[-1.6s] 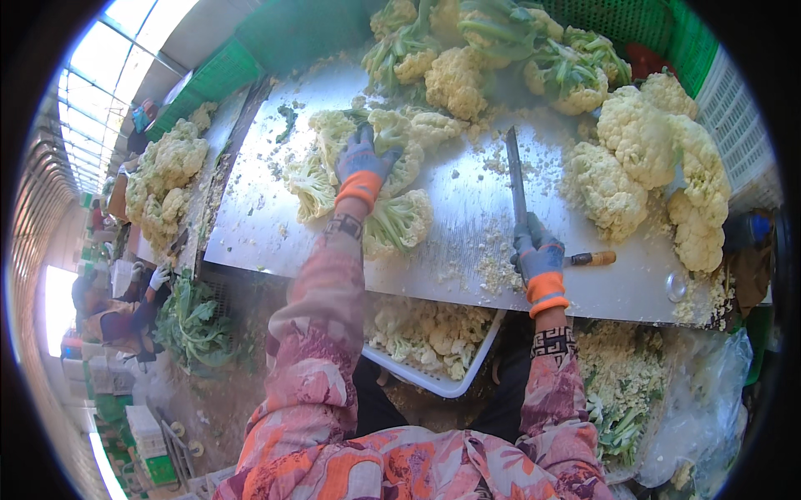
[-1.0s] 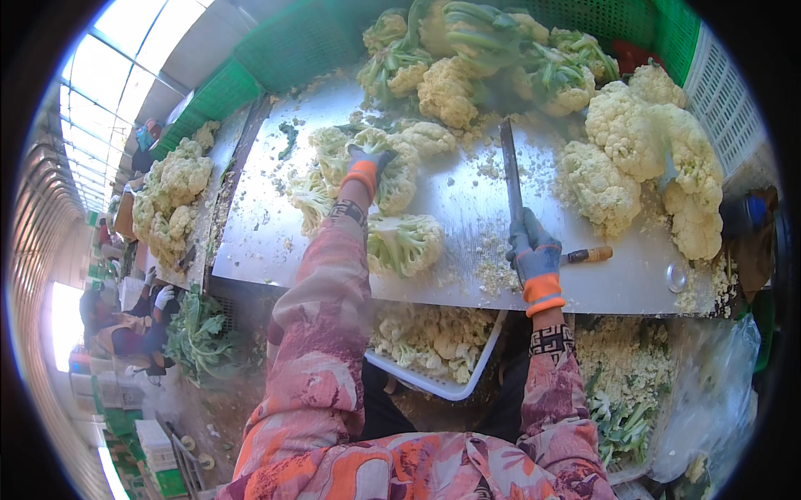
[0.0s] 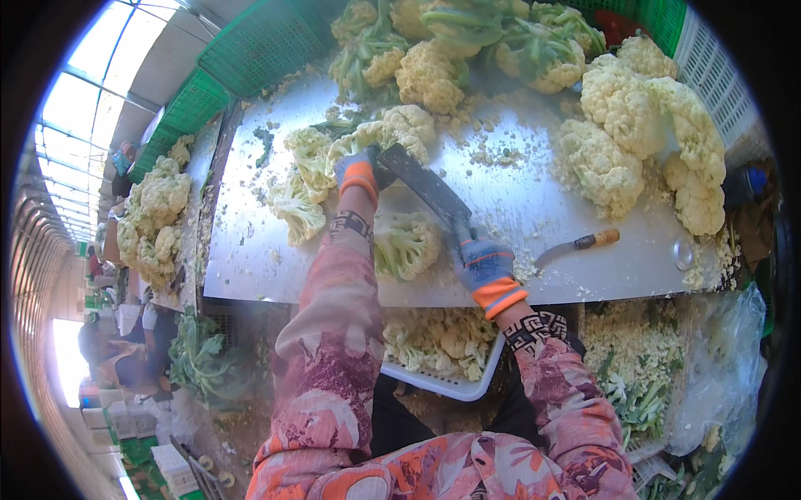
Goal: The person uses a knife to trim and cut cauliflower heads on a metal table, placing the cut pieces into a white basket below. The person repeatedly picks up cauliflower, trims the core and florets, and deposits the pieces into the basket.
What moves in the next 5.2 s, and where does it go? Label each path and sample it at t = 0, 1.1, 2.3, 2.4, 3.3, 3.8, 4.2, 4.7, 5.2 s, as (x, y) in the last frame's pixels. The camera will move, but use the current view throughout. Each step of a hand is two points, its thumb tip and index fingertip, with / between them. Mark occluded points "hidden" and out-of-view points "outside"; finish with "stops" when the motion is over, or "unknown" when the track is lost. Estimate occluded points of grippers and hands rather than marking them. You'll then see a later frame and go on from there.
steel cleaver: (436, 194) (427, 189) (510, 180) (503, 178) (501, 179) (658, 160) (671, 170) (605, 157) (508, 195)
loose-branched cauliflower head: (373, 150) (370, 154) (342, 168) stops
small cauliflower head: (408, 127) (408, 127) (402, 141) (402, 146) (415, 168) (402, 165) stops
medium cauliflower head: (599, 169) (599, 169) (599, 169) (599, 169) (599, 169) (597, 162) (597, 165) (499, 168) (495, 168)
left hand: (375, 147)/(368, 156) (381, 148)/(373, 156) (398, 150)/(405, 125) (401, 150)/(401, 120) (402, 168)/(416, 146) (594, 147)/(567, 132) (581, 131)/(570, 131) (528, 207)/(542, 181) (470, 180)/(456, 154)
right hand: (456, 250)/(460, 216) (452, 237)/(458, 210) (510, 204)/(512, 201) (506, 204)/(506, 202) (495, 199)/(491, 209) (616, 210)/(627, 194) (631, 212)/(634, 199) (595, 201)/(594, 184) (515, 245)/(520, 230)

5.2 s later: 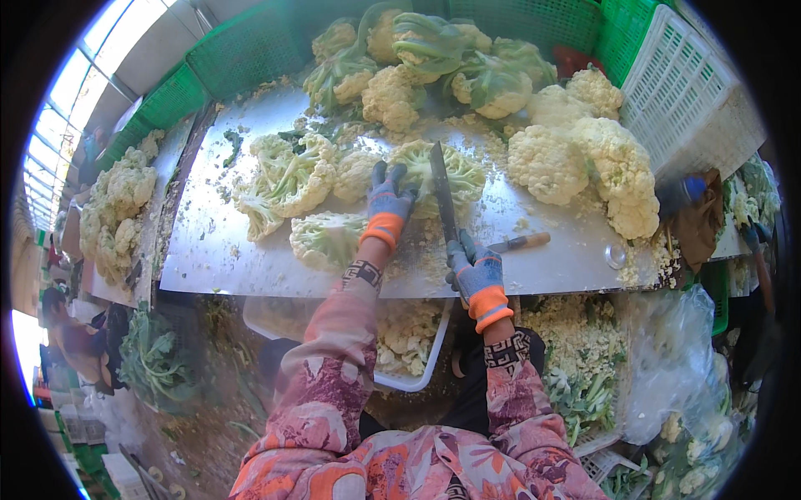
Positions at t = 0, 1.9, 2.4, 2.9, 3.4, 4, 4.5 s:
steel cleaver: (444, 203) (428, 183) (528, 167) (569, 223) (581, 231) (551, 201) (527, 201)
medium cauliflower head: (434, 179) (427, 190) (430, 189) (386, 168) stops
round cauliflower head: (547, 164) (547, 164) (547, 164) (547, 164) (547, 166) (515, 130) (482, 168)
left hand: (412, 191)/(401, 168) (420, 200)/(402, 176) (413, 167)/(387, 141) (462, 192)/(456, 159) (524, 144)/(522, 149) (506, 134)/(489, 122) (472, 199)/(474, 171)
right hand: (449, 245)/(455, 234) (464, 220)/(459, 199) (535, 199)/(533, 193) (567, 263)/(573, 255) (580, 258)/(577, 256) (557, 237)/(557, 236) (533, 236)/(529, 229)

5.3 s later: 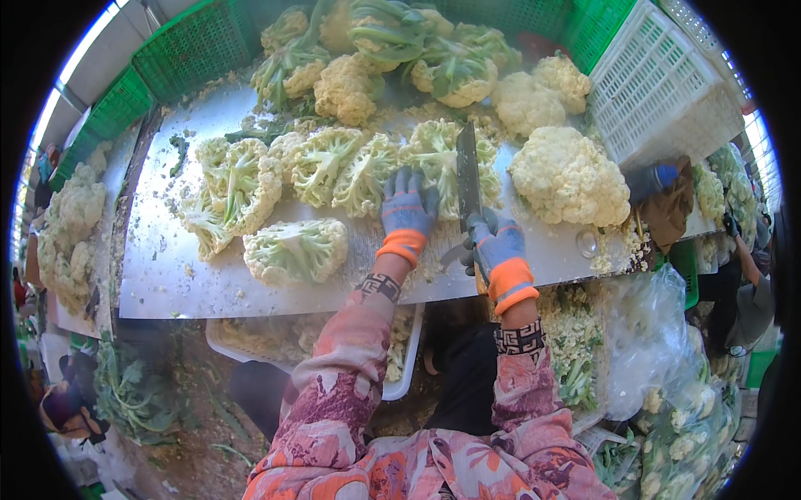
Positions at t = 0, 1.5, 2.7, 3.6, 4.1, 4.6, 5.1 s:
steel cleaver: (468, 185) (485, 199) (585, 266) (575, 253) (578, 213) (548, 235) (576, 204)
round cauliflower head: (448, 166) (450, 164) (473, 139) stops
large cauliflower head: (563, 175) (563, 175) (563, 175) (560, 174) (535, 143) (511, 174) (540, 183)
left hand: (432, 192)/(416, 172) (411, 160)/(407, 148) (496, 174)/(498, 137) (536, 161)/(511, 137) (499, 141)/(501, 148) (484, 161)/(451, 138) (517, 179)/(493, 170)
right hand: (473, 215)/(466, 222) (492, 232)/(484, 230) (580, 294)/(574, 290) (571, 283)/(566, 275) (572, 262)/(573, 244) (549, 282)/(545, 265) (579, 247)/(573, 239)

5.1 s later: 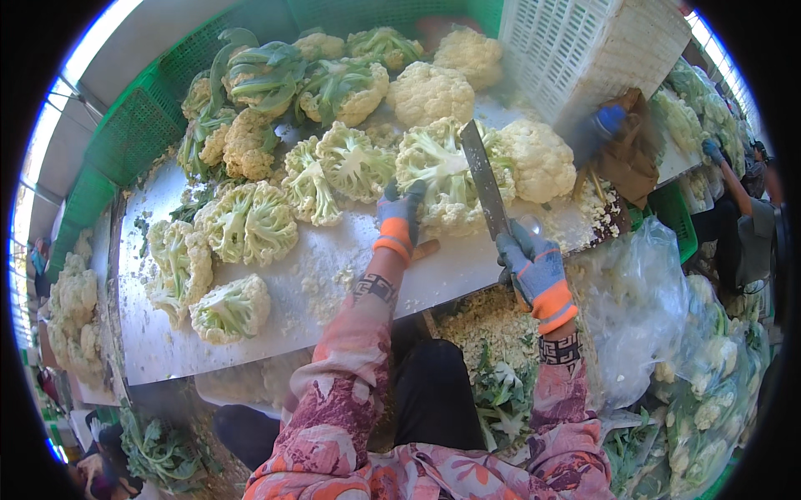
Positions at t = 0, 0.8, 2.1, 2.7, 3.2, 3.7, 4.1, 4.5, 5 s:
steel cleaver: (487, 190) (461, 169) (524, 187) (512, 221) (502, 227) (511, 210) (525, 220) (488, 216) (470, 247)
left hand: (422, 182)/(403, 177) (418, 181)/(404, 176) (424, 184)/(413, 178) (423, 185)/(411, 179) (421, 186)/(409, 181) (424, 189)/(410, 178) (423, 189)/(413, 181) (422, 189)/(414, 180) (385, 190)/(378, 176)
right hand: (501, 239)/(496, 230) (492, 206)/(497, 197) (532, 233)/(534, 219) (521, 276)/(531, 247) (514, 291)/(528, 262) (518, 261)/(527, 251) (528, 266)/(525, 257) (499, 272)/(502, 254) (494, 308)/(500, 277)

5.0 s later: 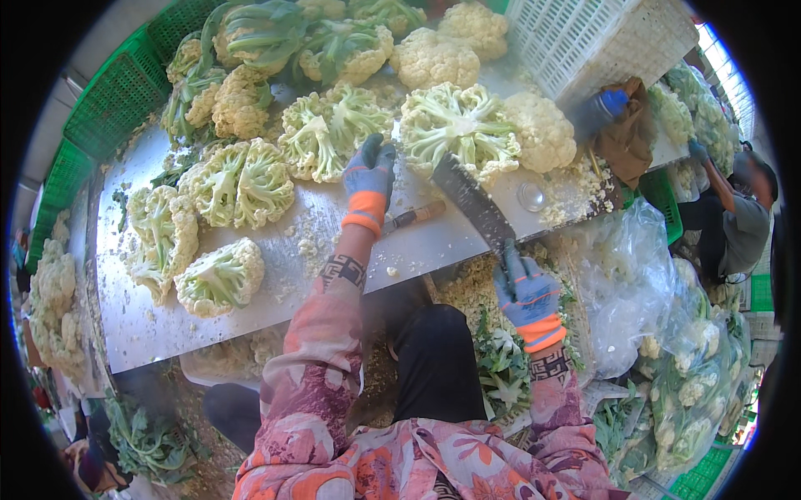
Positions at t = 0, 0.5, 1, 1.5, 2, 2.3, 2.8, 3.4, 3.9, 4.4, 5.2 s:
steel cleaver: (478, 210) (461, 215) (487, 213) (500, 234) (481, 243) (505, 240) (480, 168) (442, 152) (443, 152) (483, 147) (483, 147)
left hand: (389, 150)/(381, 137) (433, 132)/(429, 121) (426, 132)/(423, 124) (431, 133)/(425, 123) (430, 134)/(424, 124) (388, 133)/(383, 116) (392, 164)/(386, 150) (361, 214)/(350, 196) (352, 236)/(341, 217) (433, 154)/(396, 130) (434, 156)/(397, 134)
right hand: (500, 273)/(508, 241) (474, 262)/(489, 238) (477, 270)/(495, 248) (485, 285)/(495, 273) (471, 292)/(478, 280) (493, 292)/(493, 282) (494, 221)/(490, 207) (453, 186)/(450, 185) (459, 177)/(456, 179) (491, 170)/(489, 166) (494, 168)/(493, 175)

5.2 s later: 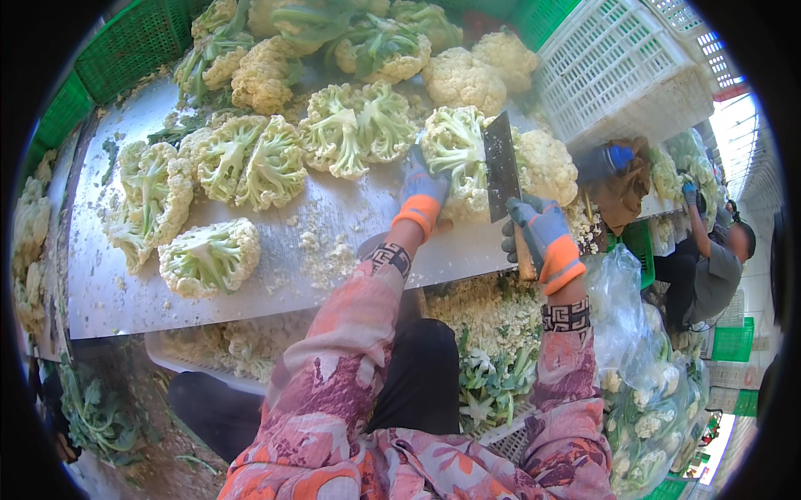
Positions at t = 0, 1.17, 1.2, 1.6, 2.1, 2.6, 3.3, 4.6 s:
steel cleaver: (503, 177) (473, 200) (465, 195) (491, 219) (494, 211) (571, 248) (559, 232) (577, 197)
large cauliflower head: (468, 162) (476, 168) (473, 165) (491, 162) (457, 148) (490, 155) stops
compact cauliflower head: (547, 169) (547, 169) (547, 169) (547, 169) (547, 169) (547, 169) (546, 168) (522, 158)
left hand: (445, 174)/(413, 145) (400, 158)/(393, 132) (397, 155)/(392, 131) (442, 168)/(441, 137) (441, 175)/(454, 137) (530, 190)/(540, 156) (521, 188)/(536, 149) (509, 155)/(503, 134)
right hand: (510, 199)/(505, 204) (468, 218)/(469, 223) (463, 220)/(465, 225) (489, 265)/(483, 265) (488, 244)/(479, 252) (574, 260)/(565, 266) (568, 249)/(559, 251) (576, 224)/(564, 223)

